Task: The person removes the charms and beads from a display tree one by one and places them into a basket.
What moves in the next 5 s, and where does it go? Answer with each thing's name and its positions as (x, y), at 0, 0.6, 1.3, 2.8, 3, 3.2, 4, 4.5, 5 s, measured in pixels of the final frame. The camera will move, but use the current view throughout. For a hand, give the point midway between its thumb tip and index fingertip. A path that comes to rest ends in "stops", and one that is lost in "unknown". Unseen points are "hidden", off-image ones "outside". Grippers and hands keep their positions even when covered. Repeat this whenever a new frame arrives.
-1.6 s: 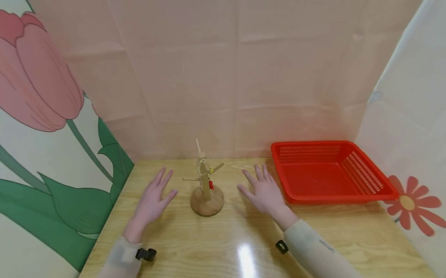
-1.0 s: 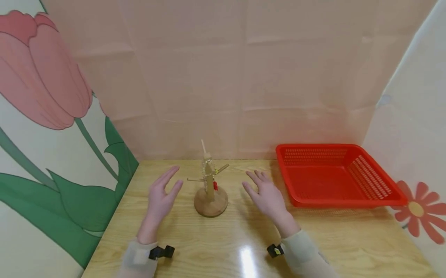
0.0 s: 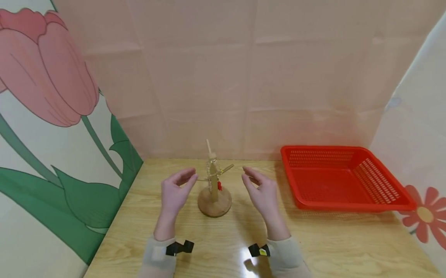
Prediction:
right hand: (251, 172) (241, 173) (234, 167) (226, 164) stops

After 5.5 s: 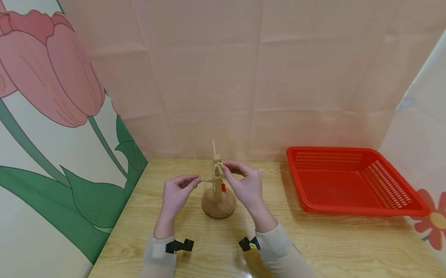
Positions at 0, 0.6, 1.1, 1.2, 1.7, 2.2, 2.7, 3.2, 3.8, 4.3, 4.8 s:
pale yellow beaded bracelet: (217, 170) (219, 172) (220, 173) (220, 174) (222, 175) (226, 176) (245, 171) (280, 171) (309, 171) (319, 173) (323, 177)
right hand: (230, 166) (232, 167) (233, 169) (233, 169) (234, 171) (240, 171) (260, 167) (294, 168) (323, 166) (333, 168) (334, 173)

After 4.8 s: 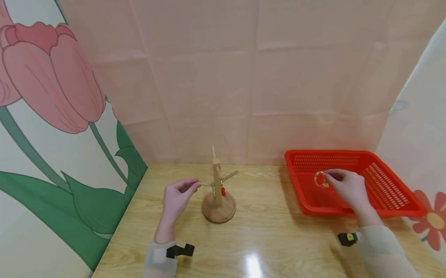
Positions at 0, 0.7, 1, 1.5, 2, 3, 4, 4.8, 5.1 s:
pale yellow beaded bracelet: (321, 179) (324, 188) stops
right hand: (332, 175) (333, 185) (334, 187) (339, 184) (340, 184) (330, 178) (304, 179) (257, 178) (248, 177)

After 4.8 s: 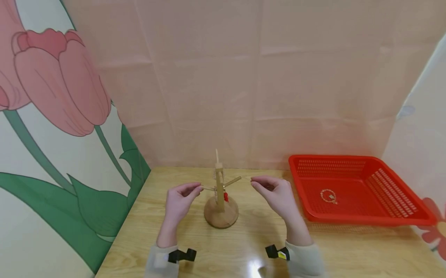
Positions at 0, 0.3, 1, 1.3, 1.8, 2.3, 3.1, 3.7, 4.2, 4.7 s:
right hand: (260, 182) (250, 181) (238, 190) (239, 189) (236, 191) stops

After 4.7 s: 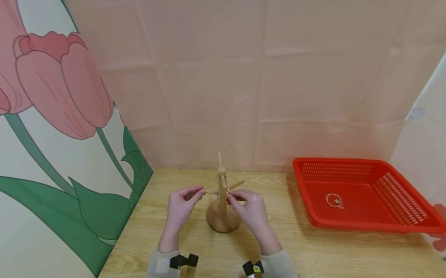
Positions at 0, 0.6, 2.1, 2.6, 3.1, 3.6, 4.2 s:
red charm on gold ring: (229, 198) (231, 196) (239, 190) (240, 189) (242, 189) (246, 188) (268, 188)
right hand: (236, 196) (239, 194) (247, 189) (248, 189) (251, 188) (258, 184) (280, 185)

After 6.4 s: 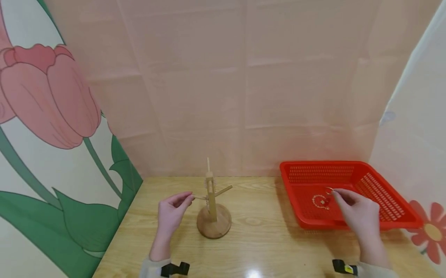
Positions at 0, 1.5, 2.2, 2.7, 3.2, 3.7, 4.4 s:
red charm on gold ring: (328, 196) (339, 201) (338, 200) (334, 202) stops
right hand: (343, 192) (352, 198) (350, 196) (352, 194) (353, 194) (350, 192) (347, 188)

